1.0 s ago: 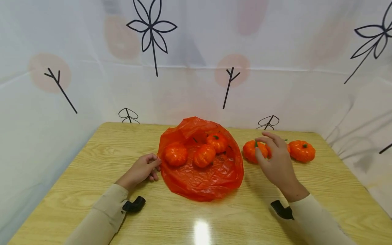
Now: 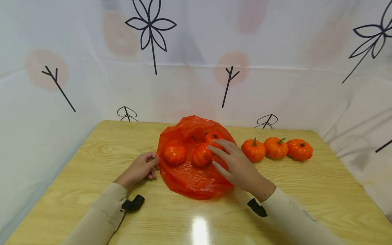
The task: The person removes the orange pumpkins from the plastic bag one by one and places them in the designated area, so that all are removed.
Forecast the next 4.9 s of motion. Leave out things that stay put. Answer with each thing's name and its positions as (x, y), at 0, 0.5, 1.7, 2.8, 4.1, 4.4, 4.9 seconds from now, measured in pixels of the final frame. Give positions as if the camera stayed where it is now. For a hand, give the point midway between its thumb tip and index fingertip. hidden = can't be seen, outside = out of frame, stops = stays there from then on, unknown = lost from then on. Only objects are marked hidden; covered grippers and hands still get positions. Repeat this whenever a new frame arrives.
small orange pumpkin: (202, 154) (202, 154) (202, 154) (205, 159) (204, 151) (210, 149) (218, 148)
right hand: (216, 156) (208, 154) (209, 159) (213, 163) (214, 152) (221, 151) (229, 151)

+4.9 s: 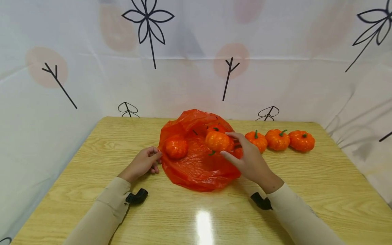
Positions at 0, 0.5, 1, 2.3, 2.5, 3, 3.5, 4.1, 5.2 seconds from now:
small orange pumpkin: (219, 142) (230, 145) (242, 145) (261, 152) (262, 154) (262, 160) (263, 161) stops
right hand: (230, 144) (241, 146) (252, 145) (271, 145) (272, 146) (270, 152) (271, 151) (275, 155) (277, 158)

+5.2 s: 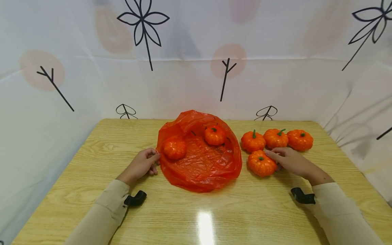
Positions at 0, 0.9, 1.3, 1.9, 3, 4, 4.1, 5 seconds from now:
right hand: (275, 158) (275, 157) (282, 147) (261, 146) (204, 159) (175, 148) (174, 148) (179, 151)

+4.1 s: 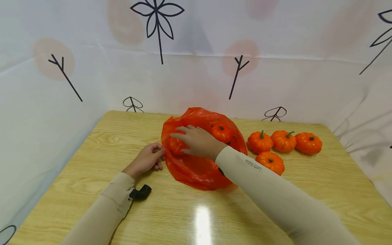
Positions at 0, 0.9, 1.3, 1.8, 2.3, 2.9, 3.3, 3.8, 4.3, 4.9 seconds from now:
small orange pumpkin: (179, 144) (185, 144) (191, 144) (195, 145) (202, 146) (209, 148) (212, 148) (220, 149) (231, 150) (243, 146)
right hand: (181, 145) (186, 148) (191, 146) (196, 147) (204, 148) (210, 150) (215, 151) (224, 152) (235, 152) (250, 149)

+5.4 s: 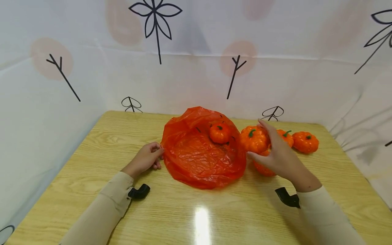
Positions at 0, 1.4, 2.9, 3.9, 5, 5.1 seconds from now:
small orange pumpkin: (255, 140) (288, 147) (290, 157) stops
right hand: (259, 137) (292, 146) (294, 157) (293, 156) (298, 146) (299, 145)

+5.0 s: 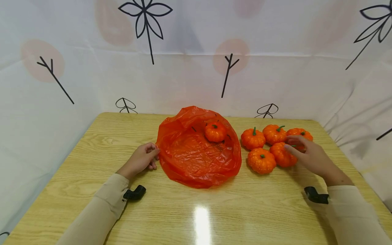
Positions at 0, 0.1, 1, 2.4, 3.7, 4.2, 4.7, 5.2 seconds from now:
right hand: (292, 142) (293, 141) (281, 138) (247, 132) (220, 132) stops

